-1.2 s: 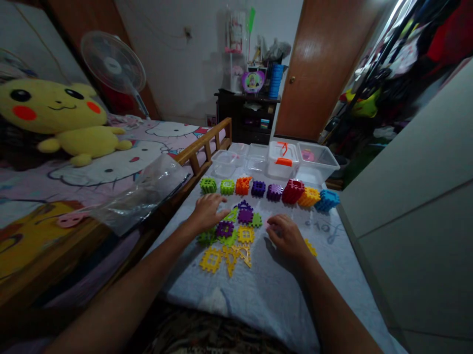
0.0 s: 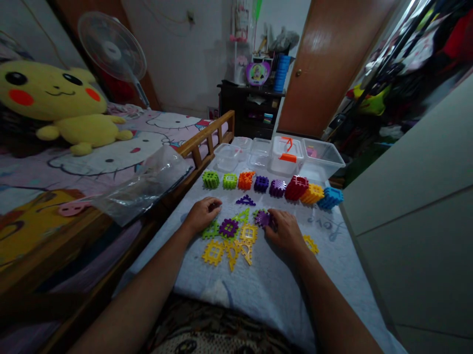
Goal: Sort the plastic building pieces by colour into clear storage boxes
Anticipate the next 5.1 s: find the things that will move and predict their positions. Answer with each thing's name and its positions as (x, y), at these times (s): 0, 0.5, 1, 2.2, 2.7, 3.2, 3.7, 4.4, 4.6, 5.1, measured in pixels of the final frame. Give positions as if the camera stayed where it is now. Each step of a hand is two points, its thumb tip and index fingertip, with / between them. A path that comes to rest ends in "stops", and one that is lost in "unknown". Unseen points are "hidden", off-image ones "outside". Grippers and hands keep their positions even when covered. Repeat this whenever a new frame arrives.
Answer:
solid purple square piece: (264, 219) (268, 218) (268, 219) (270, 221) (282, 215) (272, 231) (269, 232) (281, 217) stops
purple square frame piece: (228, 227) (228, 227) (228, 228) (230, 230) (262, 234) (268, 236) (267, 235) (280, 219) stops
left hand: (221, 209)/(221, 207) (222, 213)/(223, 208) (224, 239)/(237, 220) (226, 238)/(236, 223) (262, 244)/(265, 226) (242, 210)/(242, 201) (225, 208)/(227, 204) stops
right hand: (268, 226)/(266, 213) (270, 226)/(270, 213) (272, 227)/(269, 211) (270, 228)/(270, 214) (281, 219)/(282, 208) (276, 239)/(273, 226) (274, 243)/(269, 229) (282, 224)/(284, 214) (280, 225)/(284, 210) (279, 224)/(281, 215)

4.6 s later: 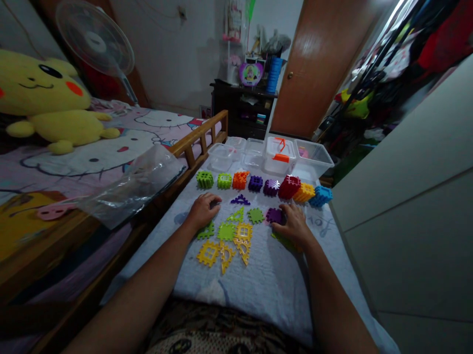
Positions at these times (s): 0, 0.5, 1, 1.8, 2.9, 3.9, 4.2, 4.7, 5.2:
solid purple square piece: (275, 215) (273, 216) (270, 201) (272, 183) (272, 183) hidden hidden hidden hidden
purple square frame piece: (273, 217) (273, 218) (269, 203) (271, 184) hidden hidden hidden hidden hidden
yellow square frame piece: (299, 242) (299, 242) (299, 242) (299, 242) (295, 241) (288, 219) (286, 220) stops
yellow square frame piece: (208, 253) (208, 253) (208, 253) (208, 253) (208, 253) (208, 253) (208, 253) (209, 254) (222, 242)
green triangle piece: (279, 238) (279, 238) (279, 238) (279, 238) (282, 238) (266, 233) stops
left hand: (219, 206)/(221, 204) (219, 207)/(221, 204) (218, 207)/(221, 205) (219, 207)/(221, 204) (219, 207)/(220, 204) (218, 208)/(220, 204) (218, 207)/(220, 204) (210, 254)/(225, 227) (219, 252)/(225, 230)
right hand: (274, 223)/(278, 208) (273, 223)/(275, 214) (269, 211)/(271, 199) (274, 189)/(273, 180) (289, 248)/(287, 230) (291, 219)/(287, 214) (288, 220)/(288, 211) (284, 222)/(283, 217) (284, 222)/(284, 217)

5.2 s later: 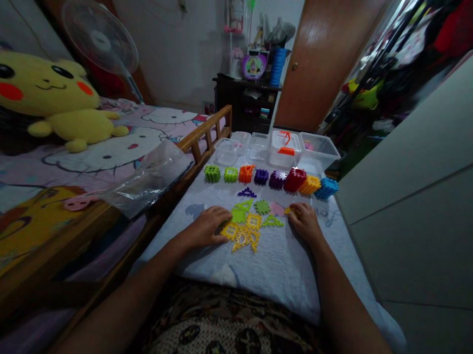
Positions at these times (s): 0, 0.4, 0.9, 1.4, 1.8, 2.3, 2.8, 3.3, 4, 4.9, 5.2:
yellow square frame piece: (289, 210) (290, 211) (293, 213) (293, 213) (293, 213) (293, 213) (293, 213) (293, 213) (293, 213) (293, 212) (313, 194)
yellow square window piece: (253, 221) (258, 220) (257, 219) (257, 217) (256, 217) (257, 219) (274, 215) (280, 209) (291, 211) (292, 211) (312, 192)
yellow square frame piece: (231, 231) (241, 224) stops
left hand: (228, 240)/(233, 220) (241, 231)/(242, 218) (243, 199)/(245, 199) (244, 201)/(244, 202) (241, 198)/(241, 203) (240, 197)/(240, 201) (240, 199)/(240, 202) (239, 199)/(239, 202) (239, 201)/(240, 202) stops
right hand: (290, 213)/(289, 208) (272, 220)/(271, 213) (261, 224)/(260, 227) (257, 225)/(257, 228) (259, 225)/(255, 227) (262, 226)/(257, 222) (279, 215)/(278, 206) (281, 215)/(284, 204) (288, 216)/(296, 209) (290, 215)/(297, 211) (307, 197)/(314, 189)

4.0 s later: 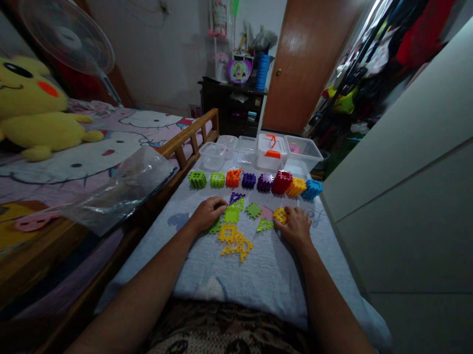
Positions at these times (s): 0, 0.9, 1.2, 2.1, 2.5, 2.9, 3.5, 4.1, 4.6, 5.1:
yellow square frame piece: (281, 216) (281, 215) (300, 196) (300, 181) (300, 180) (300, 180) hidden hidden hidden hidden
yellow square window piece: (279, 214) (280, 213) (299, 194) (300, 179) (300, 179) (300, 179) hidden hidden hidden hidden
solid lime square piece: (232, 216) (232, 216) (232, 216) (232, 216) (232, 216) (232, 216) (232, 216) (231, 217) (220, 202) (215, 205)
left hand: (227, 208)/(227, 208) (226, 209)/(228, 209) (226, 210)/(228, 209) (226, 209)/(227, 209) (226, 209)/(227, 209) (227, 209)/(227, 209) (220, 204)/(221, 203) (227, 216)/(226, 212) (214, 203)/(218, 199) (215, 211)/(218, 199)
right hand: (277, 219)/(284, 211) (279, 219)/(286, 213) (294, 200)/(301, 191) (300, 193)/(297, 176) (301, 192)/(296, 180) (302, 188)/(301, 171) (254, 217)/(256, 208) (262, 215)/(263, 205) stops

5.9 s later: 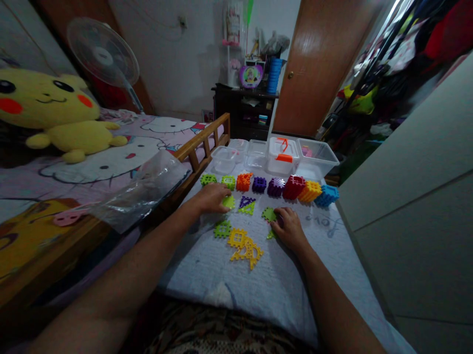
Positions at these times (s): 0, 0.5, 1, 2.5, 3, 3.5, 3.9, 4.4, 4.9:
solid lime square piece: (228, 202) (229, 179) stops
green square window piece: (222, 229) (222, 229) (222, 229) (222, 229) (222, 229) (221, 221) (255, 219) (260, 223) (261, 223)
solid green square piece: (269, 214) (269, 214) (269, 214) (269, 214) (268, 215) (257, 224) (258, 225) stops
left hand: (228, 209)/(230, 199) (229, 185)/(230, 176) (227, 185)/(232, 174) (231, 187)/(237, 175) (216, 243)/(227, 220) (218, 232)/(223, 217) (252, 229)/(257, 213) (258, 235)/(260, 219) (259, 233)/(260, 220)
right hand: (273, 221)/(273, 212) (273, 222)/(273, 212) (273, 222)/(273, 213) (274, 222)/(274, 209) (270, 222)/(272, 207) (264, 233)/(260, 214) (277, 218)/(275, 208) stops

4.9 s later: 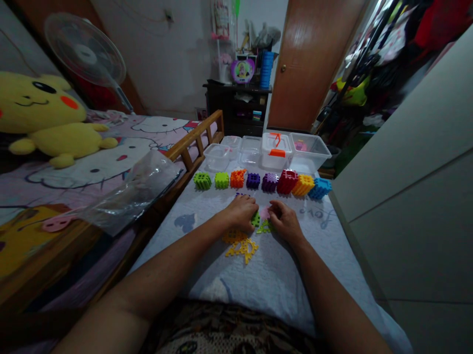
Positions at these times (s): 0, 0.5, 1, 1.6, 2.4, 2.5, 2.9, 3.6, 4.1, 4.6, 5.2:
yellow square frame piece: (234, 236) (234, 236) (234, 236) (234, 236) (234, 236) (234, 236) (235, 238) (227, 218) (221, 214) (228, 213) (267, 209)
green square window piece: (255, 218) (224, 186) (203, 175) stops
solid green square piece: (255, 221) (224, 189) (204, 177) (204, 178) hidden hidden hidden hidden hidden hidden hidden
yellow triangle with round hole: (237, 249) (237, 249) (237, 249) (237, 249) (237, 249) (237, 249) (242, 243) (236, 229) stops
left hand: (253, 228)/(255, 216) (224, 197)/(226, 184) (200, 181)/(203, 171) (201, 184)/(207, 168) (220, 204)/(227, 193) (231, 233)/(237, 219) (239, 251)/(247, 233) (229, 222)/(230, 219) (222, 219)/(221, 206) (228, 221)/(231, 206) (252, 216)/(255, 201)
right hand: (271, 212)/(268, 204) (272, 213)/(269, 204) (272, 213)/(269, 205) (272, 214)/(269, 204) (271, 214)/(268, 205) (271, 215)/(267, 206) (271, 217)/(266, 209) (257, 230)/(252, 222) (260, 226)/(256, 219) (260, 224)/(256, 214) (266, 217)/(268, 203)

